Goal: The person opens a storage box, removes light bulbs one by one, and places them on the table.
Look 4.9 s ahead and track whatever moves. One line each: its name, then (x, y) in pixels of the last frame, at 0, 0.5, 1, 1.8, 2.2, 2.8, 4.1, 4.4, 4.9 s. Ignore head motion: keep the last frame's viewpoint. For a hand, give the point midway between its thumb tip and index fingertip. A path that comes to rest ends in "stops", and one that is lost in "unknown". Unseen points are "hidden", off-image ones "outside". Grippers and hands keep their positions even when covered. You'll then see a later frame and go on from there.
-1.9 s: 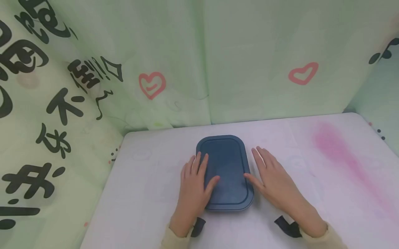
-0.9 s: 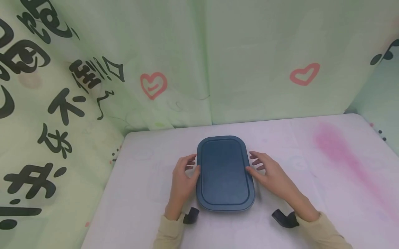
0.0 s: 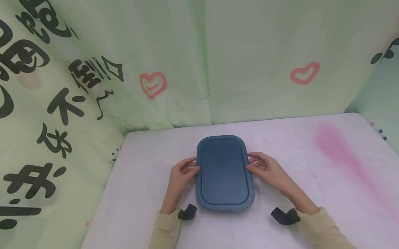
blue box lid: (225, 172) (225, 172) (225, 172) (225, 172) (225, 172) (224, 171) (201, 168) (194, 170) (184, 172)
left hand: (203, 162) (204, 163) (203, 162) (203, 163) (203, 162) (203, 161) (181, 160) (175, 162) (166, 164)
right hand: (251, 160) (252, 160) (252, 160) (252, 160) (253, 159) (253, 159) (231, 156) (224, 157) (213, 159)

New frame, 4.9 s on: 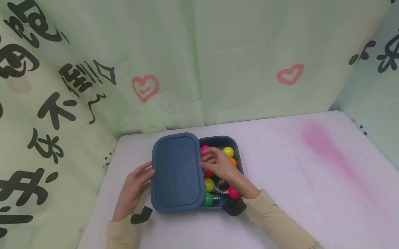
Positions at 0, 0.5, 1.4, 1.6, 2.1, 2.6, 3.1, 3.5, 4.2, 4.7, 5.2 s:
blue box lid: (178, 172) (167, 174) (152, 176) (150, 177) (151, 180) (154, 181) stops
left hand: (160, 165) (150, 166) (137, 169) (136, 171) (138, 174) (138, 176) (139, 173) (146, 170) (175, 167) (191, 166) (198, 166)
right hand: (206, 158) (195, 160) (179, 162) (177, 164) (177, 173) (178, 173) (176, 166) (181, 164) (197, 158) (206, 155) (212, 152)

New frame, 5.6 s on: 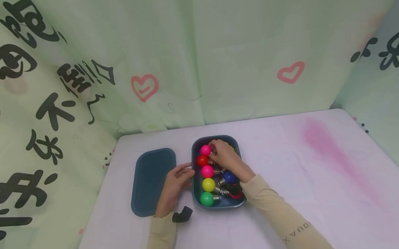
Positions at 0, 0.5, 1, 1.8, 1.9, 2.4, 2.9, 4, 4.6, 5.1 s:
pink light bulb: (206, 151) (205, 150) (204, 150) (204, 149) (205, 148) (213, 146) (220, 142) (241, 138) (247, 143) (249, 146)
right hand: (214, 150) (214, 150) (213, 151) (212, 149) (212, 148) (220, 145) (227, 142) (248, 139) (254, 144) (255, 145)

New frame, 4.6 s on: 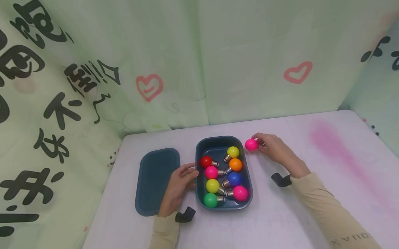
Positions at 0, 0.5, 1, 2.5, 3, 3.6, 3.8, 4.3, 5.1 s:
pink light bulb: (252, 145) (254, 148) (256, 152) stops
right hand: (259, 145) (260, 147) (262, 147) (239, 145) (226, 151) (215, 157) (213, 158) (210, 158) (209, 157)

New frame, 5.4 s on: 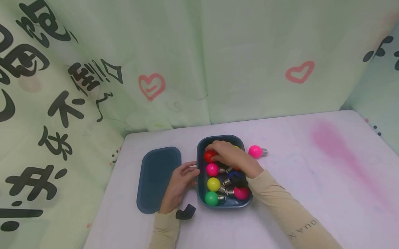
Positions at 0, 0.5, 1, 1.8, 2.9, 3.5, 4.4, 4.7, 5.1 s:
red light bulb: (211, 156) (217, 155) (225, 153) (243, 152) (259, 162) stops
right hand: (213, 155) (220, 155) (229, 155) (247, 155) (262, 163) (261, 165) (262, 163) (258, 160) (249, 157)

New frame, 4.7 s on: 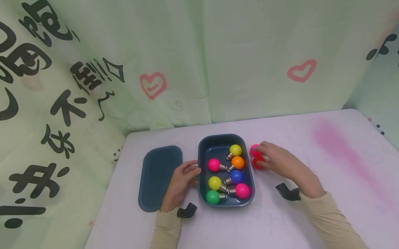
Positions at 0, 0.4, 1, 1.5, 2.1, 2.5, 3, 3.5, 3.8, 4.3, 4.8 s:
pink light bulb: (214, 165) (214, 165) (214, 165) (214, 165) (214, 165) (213, 166) (213, 166) (214, 164) (217, 163) (226, 161) (234, 163)
right hand: (259, 159) (250, 156) (238, 160) (226, 162) (218, 163) (217, 165) (217, 164) (218, 165) (221, 165) (230, 164) (240, 166)

